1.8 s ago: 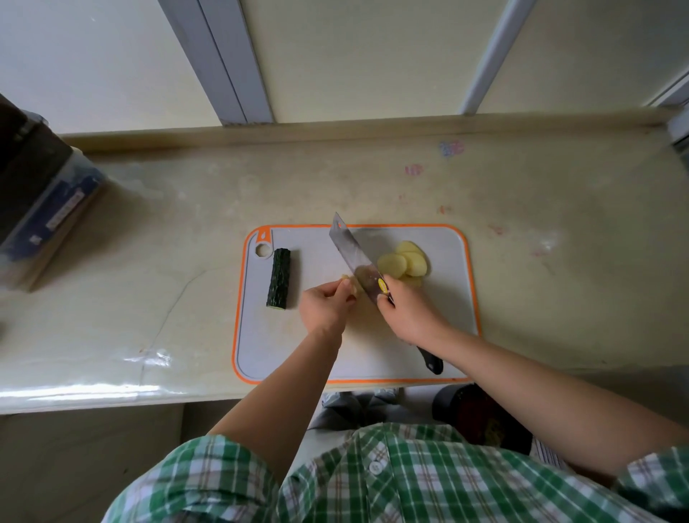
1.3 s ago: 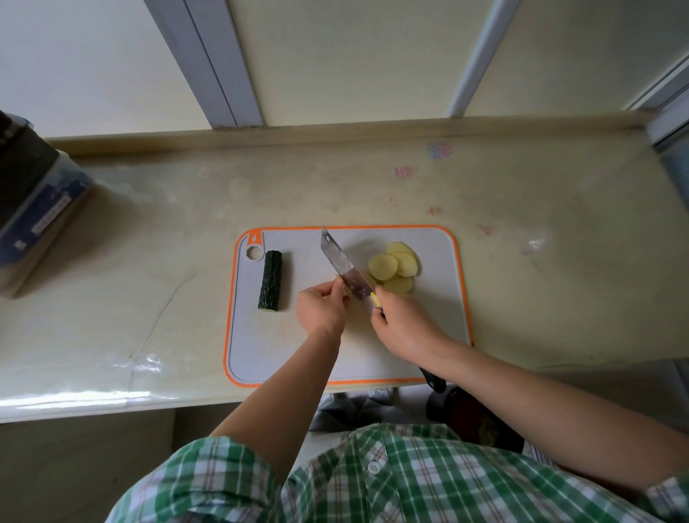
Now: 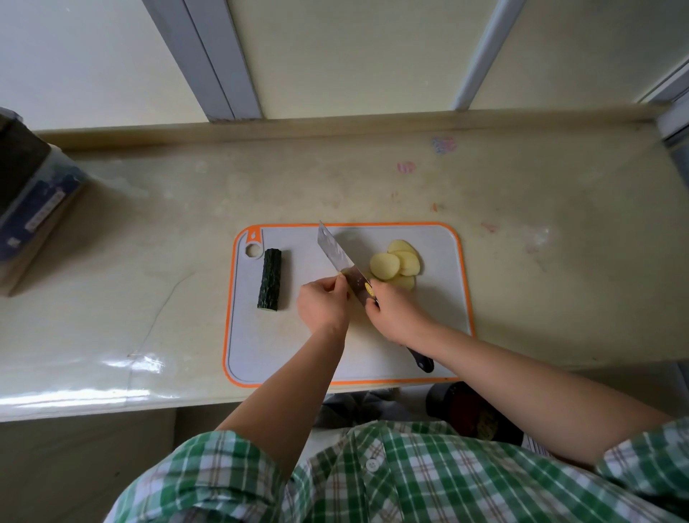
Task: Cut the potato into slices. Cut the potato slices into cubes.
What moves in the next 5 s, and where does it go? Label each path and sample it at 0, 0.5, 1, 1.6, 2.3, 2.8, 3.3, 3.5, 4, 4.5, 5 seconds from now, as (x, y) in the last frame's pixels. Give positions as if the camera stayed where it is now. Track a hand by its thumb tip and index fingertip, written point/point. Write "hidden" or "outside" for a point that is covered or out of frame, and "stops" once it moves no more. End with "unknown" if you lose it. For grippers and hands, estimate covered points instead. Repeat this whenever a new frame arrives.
cleaver with black handle: (354, 276) (351, 278) (386, 253) (434, 258) (448, 265) (364, 275) (366, 273) (365, 271) (367, 272) (380, 268) (443, 275)
potato end piece: (346, 285) (346, 289) (358, 283) (370, 284) (291, 291) stops
pile of round potato slices: (396, 264) (396, 264) (396, 264) (396, 264) (412, 266) (335, 275) (317, 278) (319, 277) (323, 278) (328, 273) (328, 273)
small batch of potato pieces: hidden hidden hidden hidden hidden hidden hidden hidden hidden (326, 266) (392, 269)
left hand: (340, 276)/(351, 284) (339, 279)/(351, 288) (352, 272)/(353, 282) (365, 290)/(360, 269) (403, 289)/(410, 259) (340, 285)/(345, 262) (303, 287)/(305, 248) (300, 279)/(307, 245) (304, 282)/(310, 259) (322, 272)/(316, 259) (386, 271)/(384, 265)
right hand: (370, 296)/(371, 301) (365, 303)/(362, 303) (393, 274)/(397, 282) (436, 276)/(439, 281) (454, 287)/(458, 293) (372, 302)/(375, 300) (378, 295)/(384, 302) (375, 293)/(383, 301) (379, 295)/(384, 301) (392, 290)/(396, 296) (451, 299)/(455, 307)

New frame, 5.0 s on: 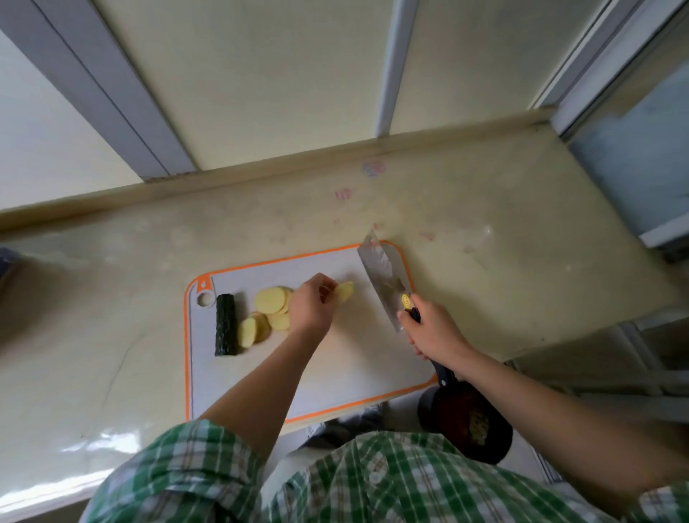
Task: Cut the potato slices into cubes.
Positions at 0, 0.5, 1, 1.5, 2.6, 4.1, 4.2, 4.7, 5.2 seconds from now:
cleaver with black handle: (390, 289) (372, 296) (369, 300) (368, 298) (370, 302) (365, 299) (364, 301) (359, 296) (355, 293)
small batch of potato pieces: (342, 292) (336, 305) (348, 299) (346, 299) (351, 304) (343, 302) stops
left hand: (337, 295)/(335, 289) (347, 324)/(320, 289) (346, 313)/(339, 284) (348, 312)/(329, 289) (336, 315)/(334, 298) (340, 307)/(341, 306) stops
right hand: (401, 310)/(406, 317) (388, 318)/(394, 322) (385, 324)/(392, 327) (386, 321)/(396, 324) (387, 325)/(393, 327) (383, 322)/(387, 323) (383, 323)/(386, 324) (378, 316)/(381, 318) (371, 315)/(374, 316)

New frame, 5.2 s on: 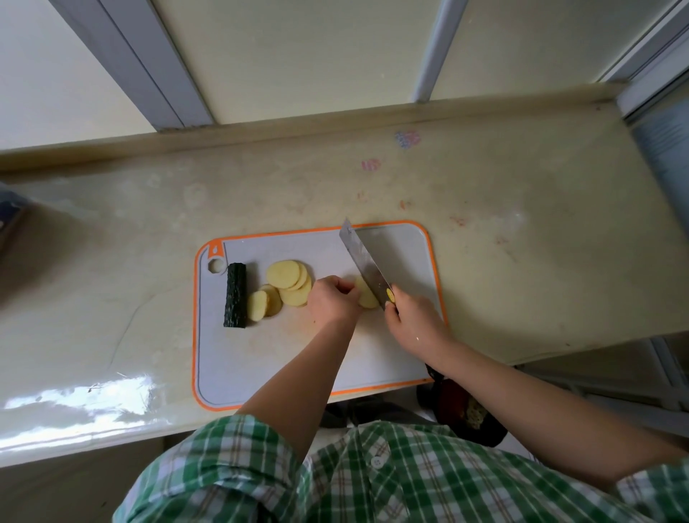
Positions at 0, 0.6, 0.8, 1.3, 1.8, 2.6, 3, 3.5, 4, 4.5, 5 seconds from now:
cleaver with black handle: (374, 276) (373, 286) (370, 281) (373, 287) (370, 276) (367, 283) (369, 292) (365, 287) (414, 257) (406, 265) (386, 283)
small batch of potato pieces: (366, 292) (366, 292) (366, 292) (366, 292) (366, 292) (366, 292) (366, 292) (366, 292) (382, 295) (377, 292) (367, 292)
left hand: (356, 289)/(357, 290) (352, 292)/(357, 291) (354, 291)/(357, 290) (353, 292)/(353, 295) (354, 290)/(354, 297) (351, 296)/(356, 304) (349, 299)/(356, 308) (352, 296)/(355, 308) (356, 302)/(392, 272) (373, 303)/(363, 278) (366, 299)/(358, 278)
right hand: (389, 301)/(391, 303) (391, 309)/(393, 312) (387, 304)/(390, 306) (390, 309)/(393, 310) (386, 299)/(390, 302) (383, 305)/(385, 307) (387, 314)/(390, 313) (383, 309)/(387, 312) (425, 282)/(431, 292) (420, 288)/(428, 297) (403, 309)/(406, 313)

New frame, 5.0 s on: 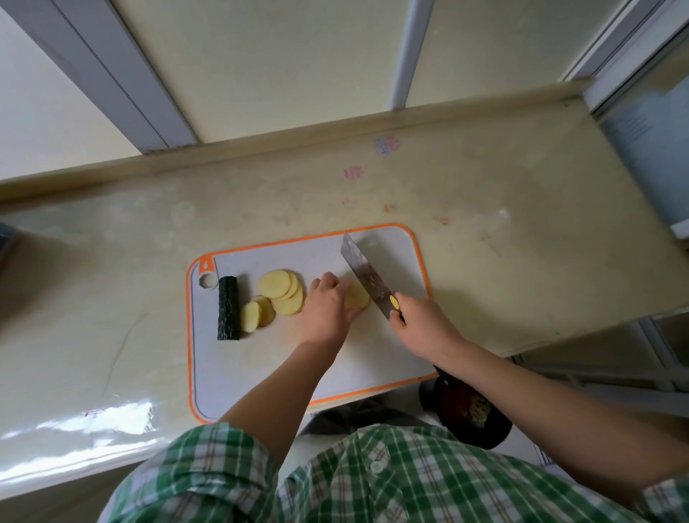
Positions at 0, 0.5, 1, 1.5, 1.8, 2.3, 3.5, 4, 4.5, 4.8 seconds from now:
cleaver with black handle: (375, 285) (370, 277) (369, 286) (368, 276) (366, 287) (362, 278) (360, 292) (354, 287) (355, 295) (351, 294)
left hand: (358, 303)/(348, 283) (359, 305)/(348, 283) (358, 302)/(349, 286) (360, 305)/(345, 280) (360, 303)/(345, 287) (356, 308)/(345, 287) (343, 304)/(340, 294) (345, 306)/(344, 295) (337, 303)/(339, 298) (335, 302)/(340, 297)
right hand: (394, 309)/(397, 313) (385, 301)/(388, 305) (385, 310)/(389, 314) (384, 301)/(388, 305) (384, 311)/(386, 315) (375, 301)/(379, 305) (376, 314)/(379, 317) (369, 309)/(372, 313) (370, 318)/(374, 322) (365, 317)/(369, 320)

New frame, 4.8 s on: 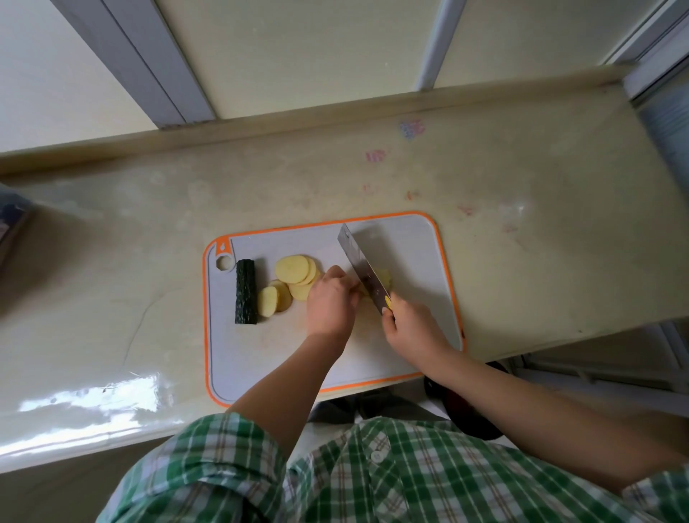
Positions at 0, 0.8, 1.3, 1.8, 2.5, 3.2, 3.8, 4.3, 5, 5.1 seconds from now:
cleaver with black handle: (370, 283) (367, 285) (368, 283) (413, 266) (385, 274) (373, 261) (382, 263) (365, 260) stops
small batch of potato pieces: (380, 280) (380, 280) (387, 283) (400, 271) (415, 257) stops
left hand: (354, 290)/(359, 285) (350, 290)/(356, 288) (334, 286)/(334, 282) (337, 291)/(337, 285) (308, 274)/(290, 246) (367, 265)/(378, 272) (373, 262)/(384, 277) (356, 258)/(364, 272) (312, 277)/(297, 245) (312, 274)/(301, 247)
right hand: (385, 307)/(388, 310) (381, 308)/(385, 314) (383, 307)/(390, 311) (424, 285)/(433, 291) (400, 293)/(412, 301) (396, 288)/(392, 265) (402, 258)/(397, 239) (397, 258)/(396, 241) (383, 290)/(377, 285) (384, 292)/(381, 290)

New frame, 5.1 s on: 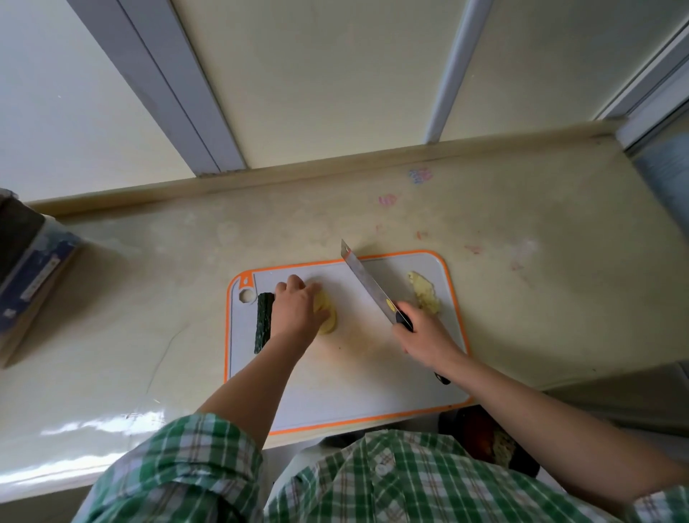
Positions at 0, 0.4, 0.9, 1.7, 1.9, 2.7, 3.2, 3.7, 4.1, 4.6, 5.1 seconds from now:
cleaver with black handle: (377, 292) (386, 288) (412, 301) (398, 317) (401, 315) (400, 325) (399, 315) (399, 327) (392, 317) (394, 326) (388, 321)
small stack of potato slices: (321, 301) (333, 301) (381, 327) (380, 330) stops
left hand: (328, 308)/(318, 282) (338, 314)/(336, 283) (389, 344)/(382, 297) (370, 330)/(364, 327) (372, 330)/(367, 328) (370, 333)/(373, 332) stops
right hand: (396, 325)/(393, 323) (406, 323)/(401, 322) (430, 337)/(425, 334) (414, 343)/(419, 341) (417, 333)/(419, 330) (415, 349)/(418, 352) (414, 338)/(419, 345) (415, 348)/(423, 355) (406, 339)/(412, 347) (411, 348)/(417, 354) (402, 342)/(408, 349)

